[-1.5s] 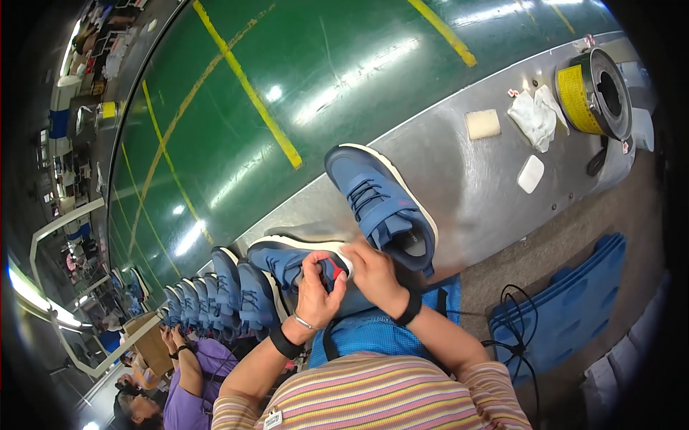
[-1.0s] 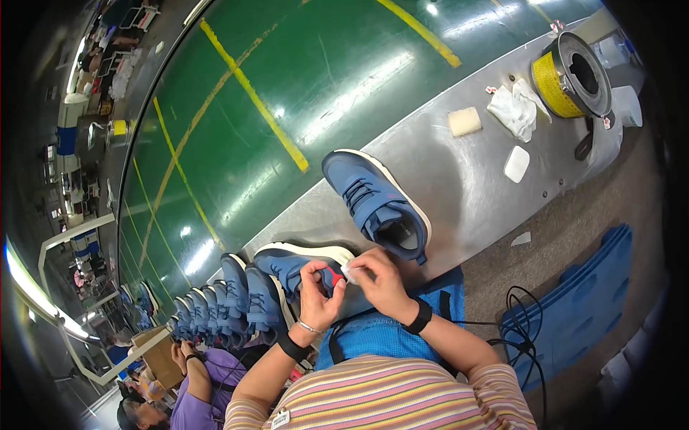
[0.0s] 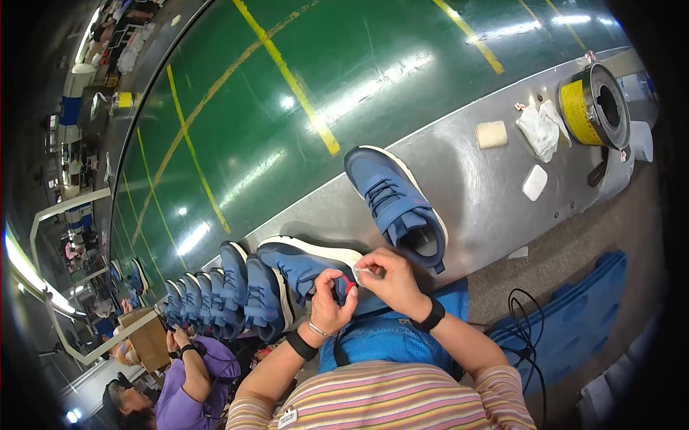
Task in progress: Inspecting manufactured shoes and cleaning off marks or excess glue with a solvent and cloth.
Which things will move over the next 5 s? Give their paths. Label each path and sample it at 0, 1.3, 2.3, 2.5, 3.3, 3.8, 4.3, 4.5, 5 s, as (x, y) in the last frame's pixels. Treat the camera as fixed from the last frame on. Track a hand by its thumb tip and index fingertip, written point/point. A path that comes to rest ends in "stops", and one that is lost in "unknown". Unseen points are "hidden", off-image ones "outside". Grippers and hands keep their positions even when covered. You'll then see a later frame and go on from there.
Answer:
small white cleaning cloth: (360, 273) (315, 258) (467, 275) (489, 225) (491, 189) stops
blue sneaker with white sole: (304, 266) (301, 262) (320, 257) (318, 257) (335, 235) (360, 234) (351, 234) (356, 234) (341, 241)
blue sneaker with white sole: (396, 206) (396, 206) (396, 206) (396, 206) (407, 203) (412, 227) (404, 217) stops
left hand: (353, 289)/(335, 272) (273, 253)/(274, 240) (271, 233)/(285, 223) (269, 234)/(282, 225) (340, 277)/(307, 252) (353, 269)/(353, 248) (363, 270)/(313, 241) (378, 272)/(323, 236) (375, 272)/(313, 244)
right hand: (359, 271)/(358, 264) (330, 261)/(320, 256) (478, 259)/(473, 254) (492, 211)/(488, 204) (442, 231)/(431, 202) (445, 261)/(434, 232) (439, 248)/(457, 200) (431, 243)/(442, 192) (433, 227)/(434, 187)

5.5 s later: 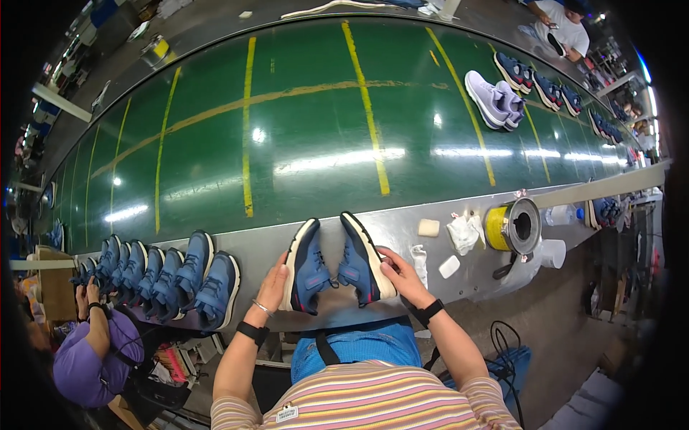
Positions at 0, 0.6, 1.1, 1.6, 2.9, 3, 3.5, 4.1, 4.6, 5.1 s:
blue sneaker with white sole: (306, 268) (317, 255) (309, 250) (397, 63) (408, 53) stops
blue sneaker with white sole: (364, 260) (352, 252) (349, 228) (418, 54) (438, 60) stops
blue sneaker with white sole: (194, 268) (194, 268) (194, 268) (194, 268) (308, 263) (307, 265) (308, 263) (307, 262) (297, 258) (308, 260)
blue sneaker with white sole: (217, 290) (217, 290) (217, 290) (217, 290) (355, 262) (355, 264) (357, 262) (358, 262) (358, 257) (351, 255)
left hand: (284, 266)/(286, 255) (296, 258)/(297, 253) (306, 273)/(307, 263) (225, 337)/(212, 321) (297, 283)/(291, 266) (293, 287)/(296, 271) (298, 282)/(303, 266) (293, 272)/(303, 262) (288, 280)/(284, 254) (290, 259)/(292, 245)
right hand: (382, 266)/(379, 249) (381, 259)/(379, 251) (342, 291)/(346, 265) (423, 87)/(422, 67) (360, 285)/(363, 268) (365, 287)/(359, 277) (368, 283)/(361, 271) (365, 281)/(359, 267) (370, 278)/(376, 250) (365, 256)/(366, 241)

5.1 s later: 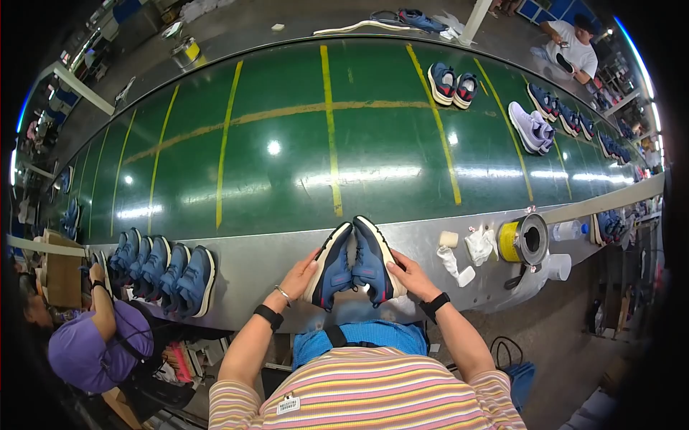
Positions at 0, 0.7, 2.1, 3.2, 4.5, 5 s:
blue sneaker with white sole: (332, 267) (315, 259) (337, 239) (327, 254) (393, 82) (393, 82)
blue sneaker with white sole: (376, 261) (379, 252) (376, 242) (377, 254) (415, 78) (415, 78)
blue sneaker with white sole: (174, 275) (174, 275) (174, 275) (174, 275) (183, 285) (297, 255)
blue sneaker with white sole: (197, 281) (197, 281) (197, 281) (197, 281) (212, 292) (336, 248)
left hand: (316, 264)/(317, 251) (292, 246)/(306, 246) (321, 243)/(340, 239) (341, 279)/(321, 258) (212, 333)/(200, 317) (340, 312)/(329, 296)
right hand: (388, 263)/(388, 251) (407, 242)/(388, 248) (398, 242)/(371, 240) (346, 301)/(347, 295) (403, 112)/(395, 93) (341, 286)/(358, 252)

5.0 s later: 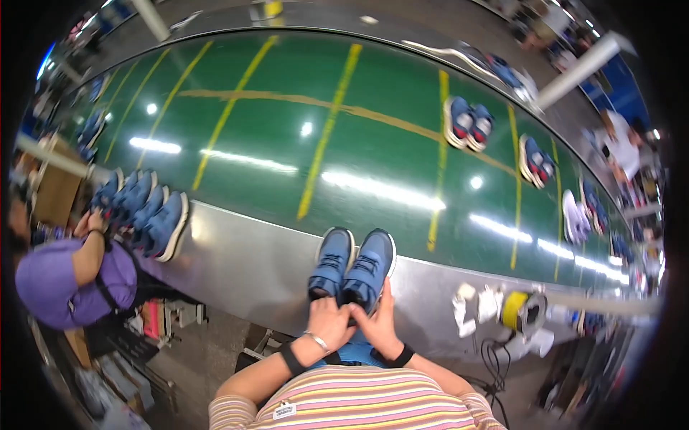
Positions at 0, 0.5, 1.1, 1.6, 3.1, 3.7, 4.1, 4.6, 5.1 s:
small white cleaning cloth: (459, 310) (459, 310) (459, 310) (459, 310) (364, 310) (361, 299) (361, 299) (341, 316) (322, 261)
blue sneaker with white sole: (332, 266) (350, 282) (356, 281) (355, 279) (328, 275) (329, 277) (328, 278) (309, 286) (306, 290)
blue sneaker with white sole: (368, 270) (397, 292) (400, 292) (404, 290) (400, 283) stops
left hand: (350, 330)/(344, 313) (333, 301)/(338, 282) (340, 296)/(348, 281) (338, 295)/(347, 283) (340, 305)/(332, 308) (340, 308)/(334, 310) (335, 311)/(332, 311) (324, 329)/(314, 323) (322, 331)/(303, 332)
right hand: (359, 307)/(384, 279) (397, 311)/(400, 295) (402, 312)/(397, 299) (404, 308)/(399, 300) (362, 315)/(365, 309) (356, 306)/(354, 302) (355, 306)/(354, 302) (339, 313)/(339, 310) (325, 267)/(325, 264)

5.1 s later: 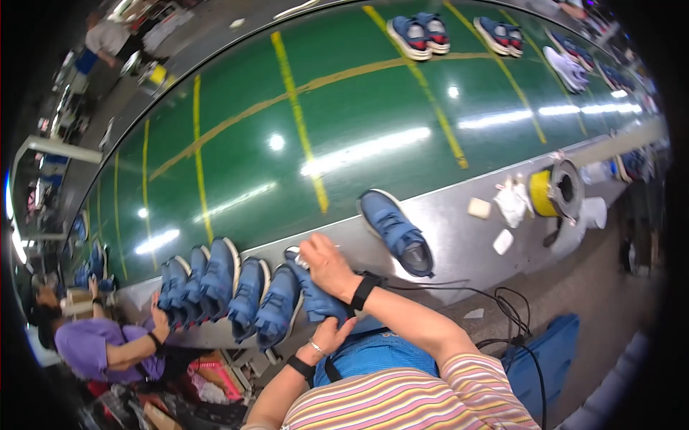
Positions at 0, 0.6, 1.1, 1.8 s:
small white cleaning cloth: (300, 259) (466, 283) (415, 276) (387, 236)
blue sneaker with white sole: (318, 290) (337, 270) stops
blue sneaker with white sole: (396, 231) (396, 231) (367, 255) (375, 252)
left hand: (355, 320)/(341, 329) (415, 292)/(408, 267) (395, 286)/(383, 280) (412, 285)/(397, 286)
right hand: (314, 261)/(312, 258) (458, 274)/(454, 265) (413, 276)/(412, 272) (388, 237)/(389, 235)

